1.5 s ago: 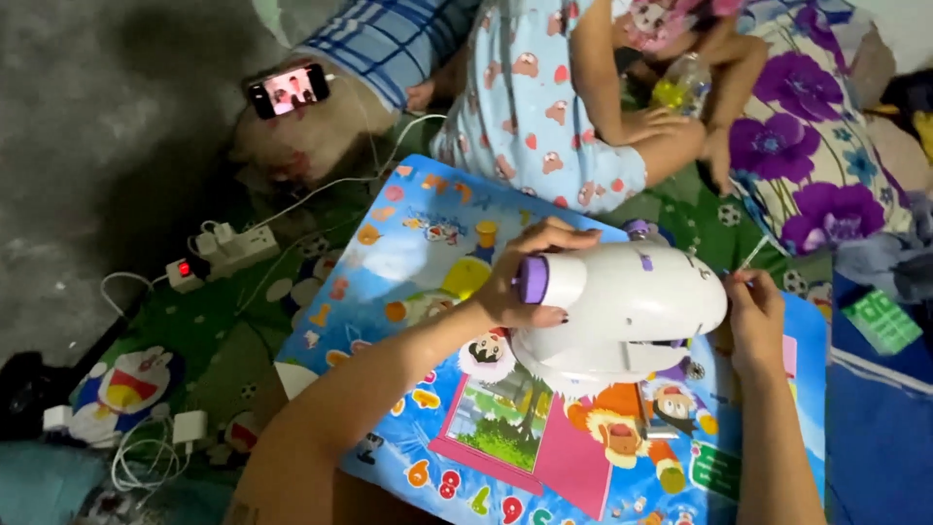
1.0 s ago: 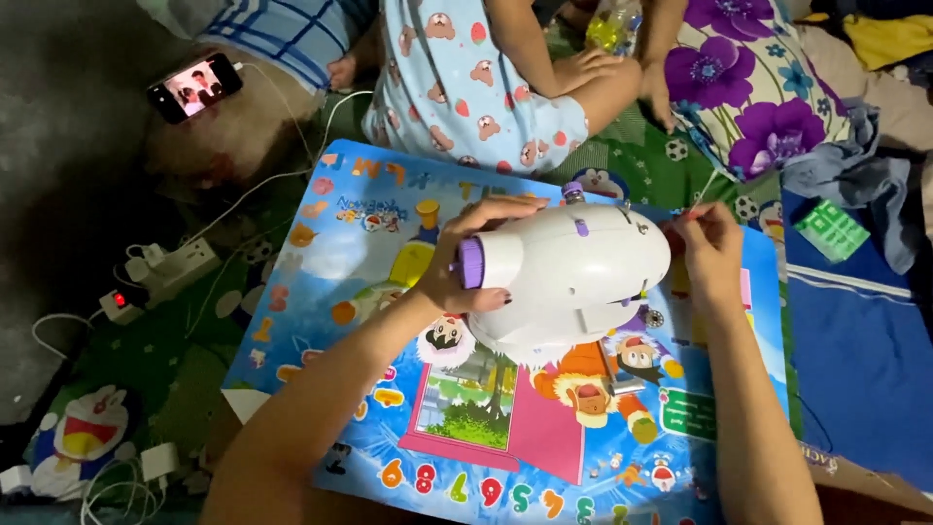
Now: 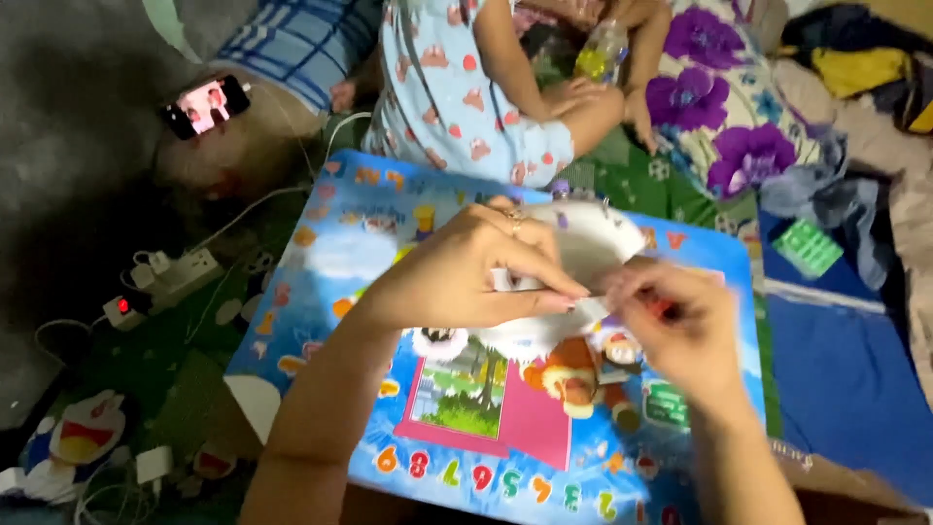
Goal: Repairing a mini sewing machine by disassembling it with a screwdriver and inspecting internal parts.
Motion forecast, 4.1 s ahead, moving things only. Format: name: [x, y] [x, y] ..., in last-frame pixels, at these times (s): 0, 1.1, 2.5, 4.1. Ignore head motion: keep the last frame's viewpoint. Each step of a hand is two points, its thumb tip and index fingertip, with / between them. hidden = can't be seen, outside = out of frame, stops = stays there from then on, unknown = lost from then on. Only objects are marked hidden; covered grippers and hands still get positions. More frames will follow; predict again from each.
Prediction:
white and purple mini sewing machine: [569, 265] [550, 275] [554, 273] [557, 283]
red-handled screwdriver: [649, 306] [637, 275] [696, 283] [725, 280]
left hand: [562, 315]/[577, 307] [544, 301]/[559, 218] [541, 307]/[555, 225] unknown
right hand: [610, 300]/[614, 301] [622, 292]/[615, 266] [740, 296]/[744, 281] [716, 286]/[727, 271]

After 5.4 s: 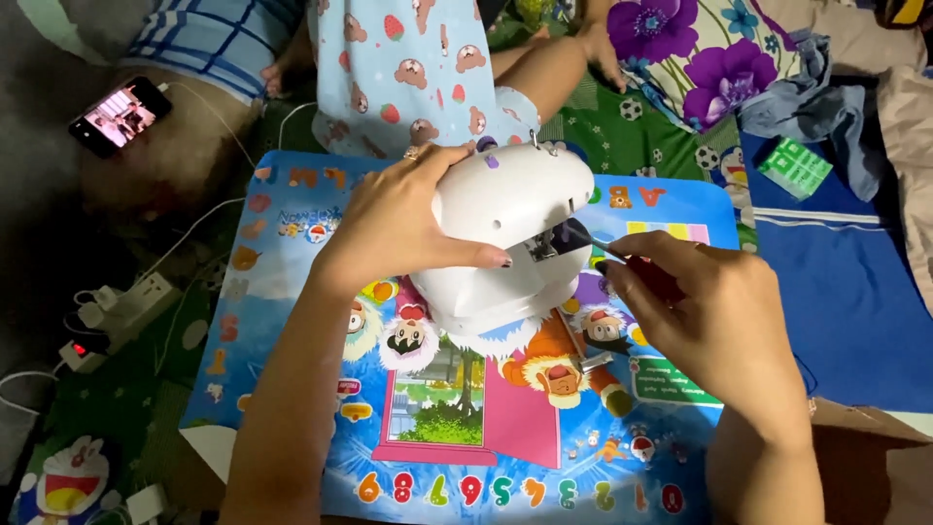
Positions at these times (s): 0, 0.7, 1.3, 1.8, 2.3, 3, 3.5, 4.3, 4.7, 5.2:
white and purple mini sewing machine: [503, 230] [489, 219] [501, 228] [517, 235] [483, 262] [469, 264] [472, 266] [469, 256] [471, 272] [476, 282]
red-handled screwdriver: [630, 262] [583, 260] [561, 261] [550, 285] [544, 267] [556, 266] [551, 277] [542, 281] [571, 287] [592, 303]
left hand: [496, 260]/[466, 145] [481, 239]/[461, 126] [494, 258]/[479, 137] [509, 273]/[482, 150] [496, 269]/[433, 213] [522, 217]/[509, 162] [523, 221]/[498, 169] [522, 216]/[493, 161] [524, 226]/[496, 180] [532, 226]/[499, 177]
right hand: [622, 269]/[622, 247] [572, 269]/[572, 242] [547, 268]/[549, 242] [550, 285]/[542, 263] [548, 278]/[540, 284] [550, 267]/[553, 277] [548, 287]/[555, 291] [541, 289]/[543, 275] [569, 299]/[571, 279] [583, 285]/[569, 282]

